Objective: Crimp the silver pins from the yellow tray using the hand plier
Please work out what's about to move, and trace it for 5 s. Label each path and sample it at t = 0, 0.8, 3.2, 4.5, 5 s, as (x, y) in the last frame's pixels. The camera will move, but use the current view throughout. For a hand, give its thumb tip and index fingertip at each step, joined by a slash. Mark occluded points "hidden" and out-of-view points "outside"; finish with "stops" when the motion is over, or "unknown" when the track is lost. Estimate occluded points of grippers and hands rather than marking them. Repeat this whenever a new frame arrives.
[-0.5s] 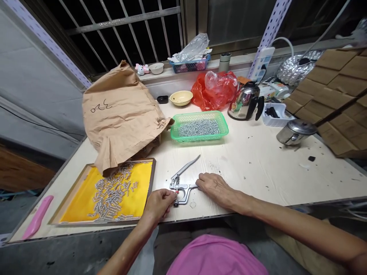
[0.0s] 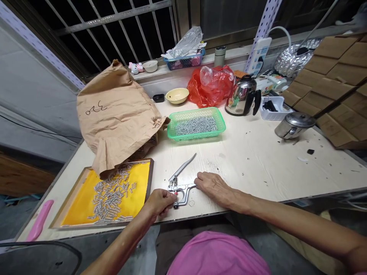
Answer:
small silver pin: (175, 196) (181, 206) hidden hidden hidden
left hand: (182, 195)/(172, 204) (185, 206)/(178, 216) unknown
right hand: (202, 185)/(201, 189) (185, 168)/(189, 168) unknown

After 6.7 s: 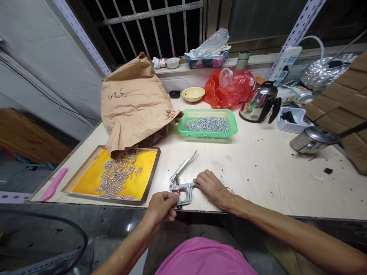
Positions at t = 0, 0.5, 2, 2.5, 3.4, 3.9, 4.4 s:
silver hand crimping plier: (184, 185) (185, 184) (191, 182) (196, 183) (180, 190) (174, 191) (180, 185)
left hand: (183, 193)/(177, 203) (186, 197)/(179, 203) (192, 189)/(192, 174) (195, 185)/(195, 181) (210, 210)/(211, 196) (134, 177)/(138, 176) (136, 172)/(139, 176)
right hand: (196, 184)/(196, 185) (198, 183)/(195, 186) (198, 186)/(197, 175) (200, 184)/(200, 181) (186, 180)/(186, 181) (171, 176)/(168, 178) (189, 176)/(190, 177)

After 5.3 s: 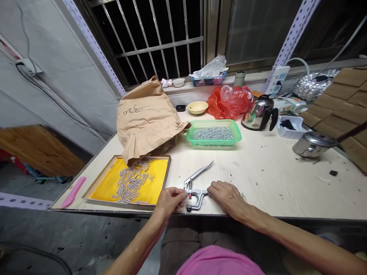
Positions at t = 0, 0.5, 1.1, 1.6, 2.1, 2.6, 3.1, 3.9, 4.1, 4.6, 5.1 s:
silver hand crimping plier: (197, 189) (197, 189) (197, 188) (196, 190) (197, 189) (197, 189) (205, 186) (208, 186) (196, 187) (192, 194) (193, 187)
small silver pin: (187, 194) (191, 198) (190, 198) (191, 201) (191, 202) (191, 202) hidden hidden hidden hidden hidden
left hand: (190, 193)/(185, 195) (197, 197)/(190, 203) (196, 196)/(189, 203) (200, 202)/(190, 208) (200, 202)/(191, 207) (197, 201)/(189, 208) (204, 193)/(205, 178) (208, 190)/(207, 185) (210, 198)/(213, 187) (224, 217)/(224, 202) (171, 193)/(173, 194)
right hand: (212, 192)/(213, 197) (211, 191)/(212, 195) (212, 190)/(212, 194) (212, 191)/(212, 194) (209, 198)/(200, 169) (209, 195)/(207, 179) (214, 197)/(211, 179) (211, 190)/(214, 185) (212, 183)/(215, 181) (195, 189)/(195, 189) (191, 205)/(193, 207)

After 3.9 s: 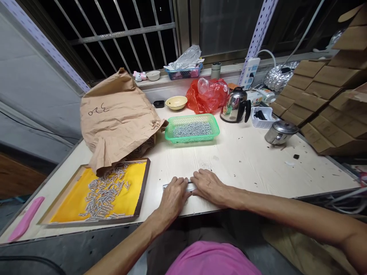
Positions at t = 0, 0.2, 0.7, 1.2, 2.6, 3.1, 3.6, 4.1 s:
silver hand crimping plier: (189, 187) (177, 191) (172, 200) (172, 192) (177, 202) (178, 199) (179, 193) (179, 192)
left hand: (189, 191)/(188, 186) (192, 200)/(194, 188) (205, 217)/(205, 202) (147, 204)/(150, 205) (123, 194)/(129, 195) (123, 200)/(129, 202) (172, 204)/(170, 207) (176, 206)/(171, 212)
right hand: (192, 191)/(195, 186) (193, 184)/(196, 181) (176, 193)/(176, 193) (172, 212)/(174, 212) (191, 201)/(190, 199) (194, 199)/(195, 202) (194, 192)/(196, 196) (196, 194)/(194, 197)

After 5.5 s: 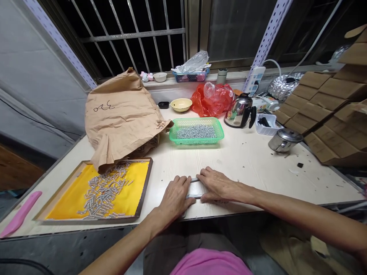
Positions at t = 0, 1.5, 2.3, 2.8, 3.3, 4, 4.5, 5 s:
silver hand crimping plier: (193, 190) (178, 197) (170, 204) (177, 198) stops
small silver pin: hidden hidden hidden (151, 199) (168, 208) (168, 211) stops
left hand: (195, 198)/(194, 181) (213, 222)/(209, 202) (128, 185)/(130, 187) (147, 191)/(147, 193) (171, 206)/(167, 211) (174, 208)/(164, 218) stops
right hand: (202, 202)/(199, 183) (173, 216)/(174, 216) (179, 154)/(175, 149) (192, 202)/(194, 204) (191, 199)/(193, 200) (190, 207)/(187, 189) (196, 206)/(185, 172) (196, 201)/(187, 176)

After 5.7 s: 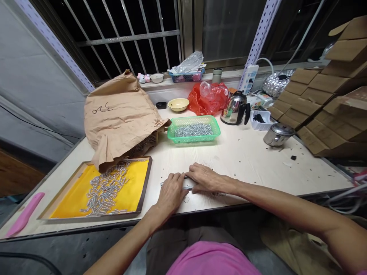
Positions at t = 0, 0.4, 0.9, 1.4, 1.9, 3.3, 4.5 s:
silver hand crimping plier: (186, 184) (186, 185) (173, 188) (170, 197) (162, 199) (172, 190) (177, 191)
small silver pin: hidden hidden hidden hidden hidden (164, 195) (171, 203)
left hand: (185, 189)/(186, 176) (187, 190)/(186, 186) (187, 194)/(188, 184) (202, 206)/(201, 192) (204, 214)/(202, 199) (164, 197)/(162, 198) (174, 202)/(165, 213)
right hand: (192, 191)/(189, 178) (192, 188)/(193, 185) (191, 189)/(189, 179) (182, 172)/(180, 171) (155, 211)/(157, 212) (187, 188)/(190, 191) (192, 191)/(193, 195)

